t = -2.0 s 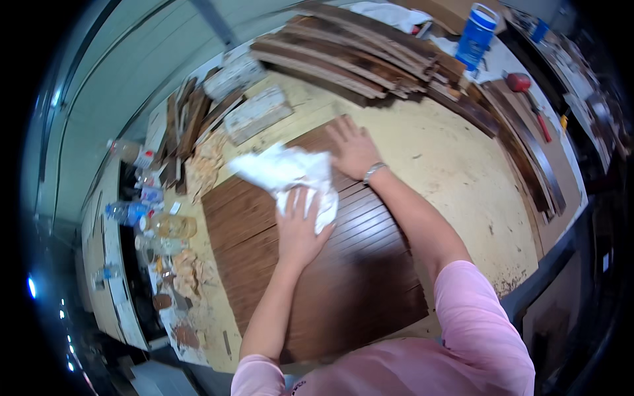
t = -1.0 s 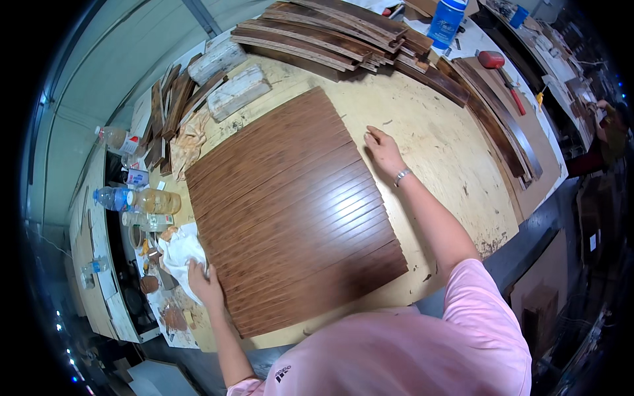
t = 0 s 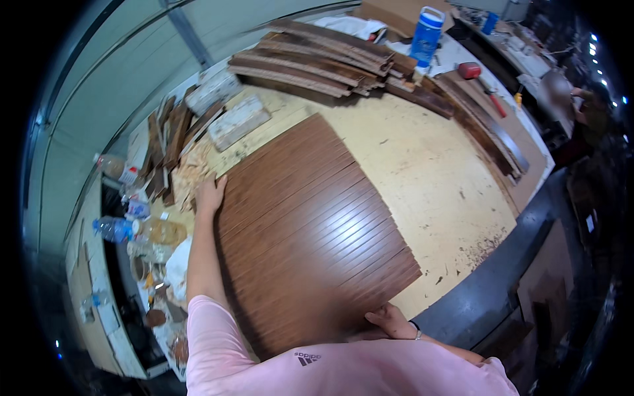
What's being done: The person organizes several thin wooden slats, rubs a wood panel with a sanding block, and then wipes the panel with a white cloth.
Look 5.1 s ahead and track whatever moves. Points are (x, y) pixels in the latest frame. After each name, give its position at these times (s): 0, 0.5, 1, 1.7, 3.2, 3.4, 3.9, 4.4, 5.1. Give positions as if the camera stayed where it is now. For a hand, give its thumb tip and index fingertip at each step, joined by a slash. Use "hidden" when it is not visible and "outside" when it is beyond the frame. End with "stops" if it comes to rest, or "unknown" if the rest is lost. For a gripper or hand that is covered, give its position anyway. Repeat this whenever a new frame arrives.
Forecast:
panel of thin wooden slats: (312, 233) (314, 230) (322, 231) (329, 241) (299, 221) (295, 219) (300, 215) (299, 215) (296, 211)
left hand: (225, 177)/(215, 177) (230, 182)/(223, 190) (231, 240)/(218, 252) (349, 330)/(350, 326) (277, 268)/(256, 243) (276, 266)/(256, 243) (275, 262)/(254, 241) (243, 219)/(221, 206) (243, 227)/(222, 210)
right hand: (364, 315)/(371, 307) (372, 287)/(378, 298) (395, 204)/(411, 210) (301, 153)/(327, 141) (221, 178)/(220, 149) (224, 174)/(222, 145) (288, 191)/(280, 153) (281, 171)/(279, 134) (311, 96)/(306, 97)

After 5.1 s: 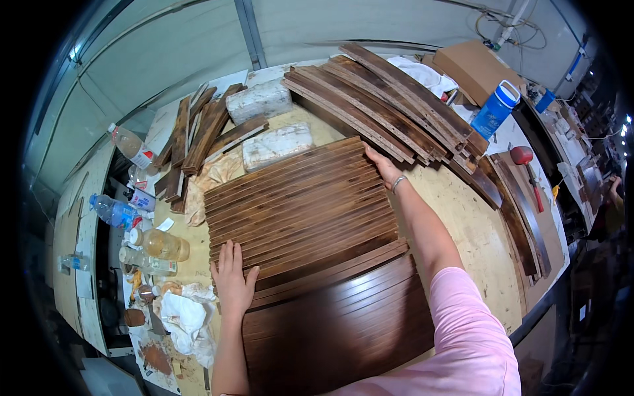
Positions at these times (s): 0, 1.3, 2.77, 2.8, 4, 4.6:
panel of thin wooden slats: (312, 257) (317, 269) (313, 276) (314, 275) (314, 287) (316, 294)
left hand: (255, 270)/(236, 245) (255, 270)/(235, 245) (227, 304)/(213, 288) (228, 303)/(215, 286) (242, 372)/(234, 356) (251, 381)/(238, 366)
right hand: (366, 145)/(359, 141) (392, 200)/(381, 195) (398, 241)/(395, 223) (397, 240)/(394, 222) (427, 311)/(422, 292) (424, 333)/(426, 312)

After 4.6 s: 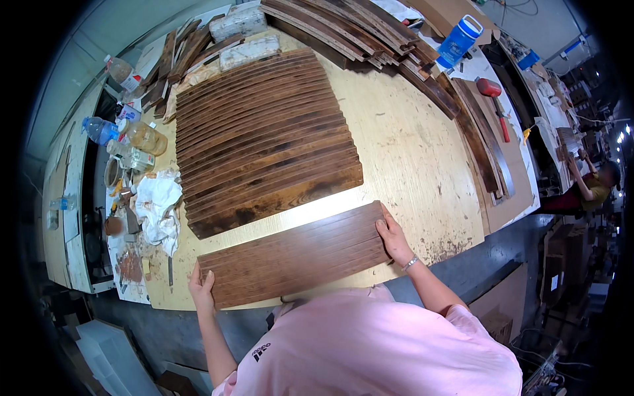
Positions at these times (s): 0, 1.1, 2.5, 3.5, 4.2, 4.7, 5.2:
white cloth: (158, 208) (158, 208) (158, 208) (158, 208) (150, 207) (149, 241) (149, 241)
gray sanding block: (132, 221) (132, 221) (132, 221) (132, 221) (132, 221) (136, 213) (150, 199)
orange-stained rag: hidden hidden hidden hidden (122, 218) (128, 195) (128, 195)
left hand: (210, 270)/(199, 256) (204, 287)/(181, 274) (234, 285)/(209, 268) (281, 271)/(253, 234) (168, 217)/(154, 205) (146, 220)/(133, 212) (156, 212)/(139, 199)
right hand: (375, 220)/(379, 202) (389, 244)/(399, 202) (370, 248)/(385, 209) (315, 277)/(302, 224) (308, 257)/(311, 224) (306, 260)/(314, 226) (307, 265)/(318, 230)

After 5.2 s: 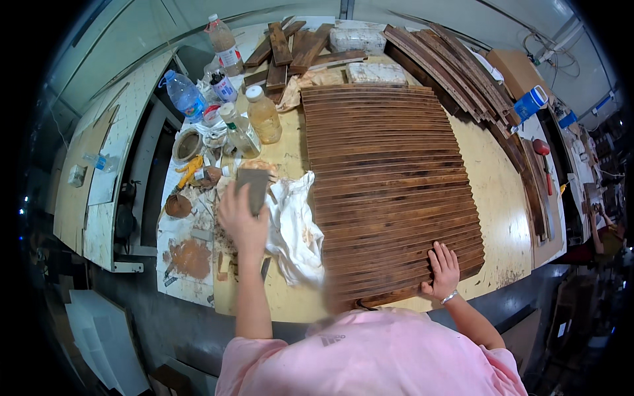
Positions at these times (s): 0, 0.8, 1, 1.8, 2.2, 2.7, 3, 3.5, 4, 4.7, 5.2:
gray sanding block: (252, 188) (282, 188) (282, 188) (277, 192) (264, 191) (257, 194) (248, 183) (300, 86) (304, 93) (334, 246) (327, 290)
left hand: (262, 205)/(244, 185) (311, 202)/(310, 205) (307, 209)/(304, 208) (276, 211)/(268, 191) (266, 208)/(253, 186) (256, 211)/(247, 198) (252, 203)/(236, 184) (295, 96)/(289, 84) (296, 104)/(296, 89) (317, 265)/(321, 240) (315, 314)/(314, 290)

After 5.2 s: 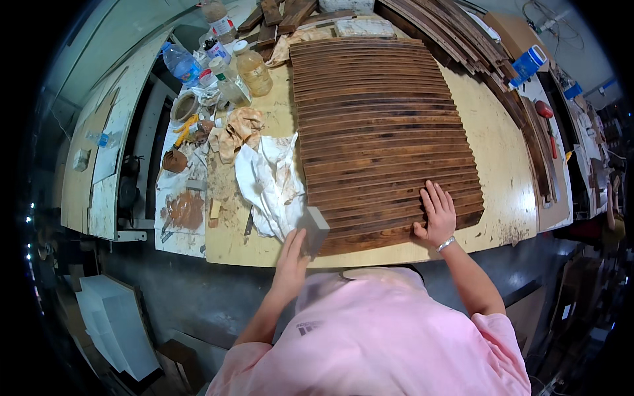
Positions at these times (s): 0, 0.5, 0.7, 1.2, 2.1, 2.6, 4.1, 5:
white cloth: (270, 184) (270, 184) (270, 184) (270, 184) hidden hidden (322, 159) (411, 171)
gray sanding block: (315, 231) (357, 193) (453, 182) (479, 173) (434, 63) (435, 79) (272, 114) (272, 114)
left hand: (304, 258)/(303, 231) (344, 216)/(346, 190) (445, 197)/(454, 176) (471, 175)/(480, 166) (431, 65)/(437, 52) (428, 84)/(439, 72) (324, 181)/(315, 158) (212, 209)/(201, 201)
right hand: (412, 220)/(424, 189) (409, 223)/(421, 191) (401, 226)/(411, 194) (395, 227)/(406, 196) (401, 228)/(406, 200) (407, 220)/(410, 200) (405, 206)/(410, 169) (402, 186)/(400, 179)

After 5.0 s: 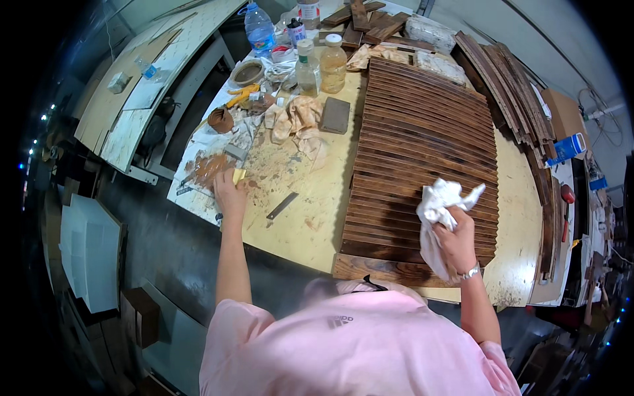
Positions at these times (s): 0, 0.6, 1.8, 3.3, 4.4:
white cloth: (443, 213) (299, 150) stops
small yellow scraper: (239, 176) (236, 185) (263, 185) (202, 169) (211, 170)
left hand: (241, 181)/(234, 170) (235, 191)/(230, 183) (259, 192)/(251, 182) (194, 175)/(195, 170) (208, 174)/(206, 170)
right hand: (436, 224)/(436, 217) (399, 223)/(398, 209) (425, 272)/(429, 256) (414, 261)/(438, 229) (413, 260)/(437, 228)

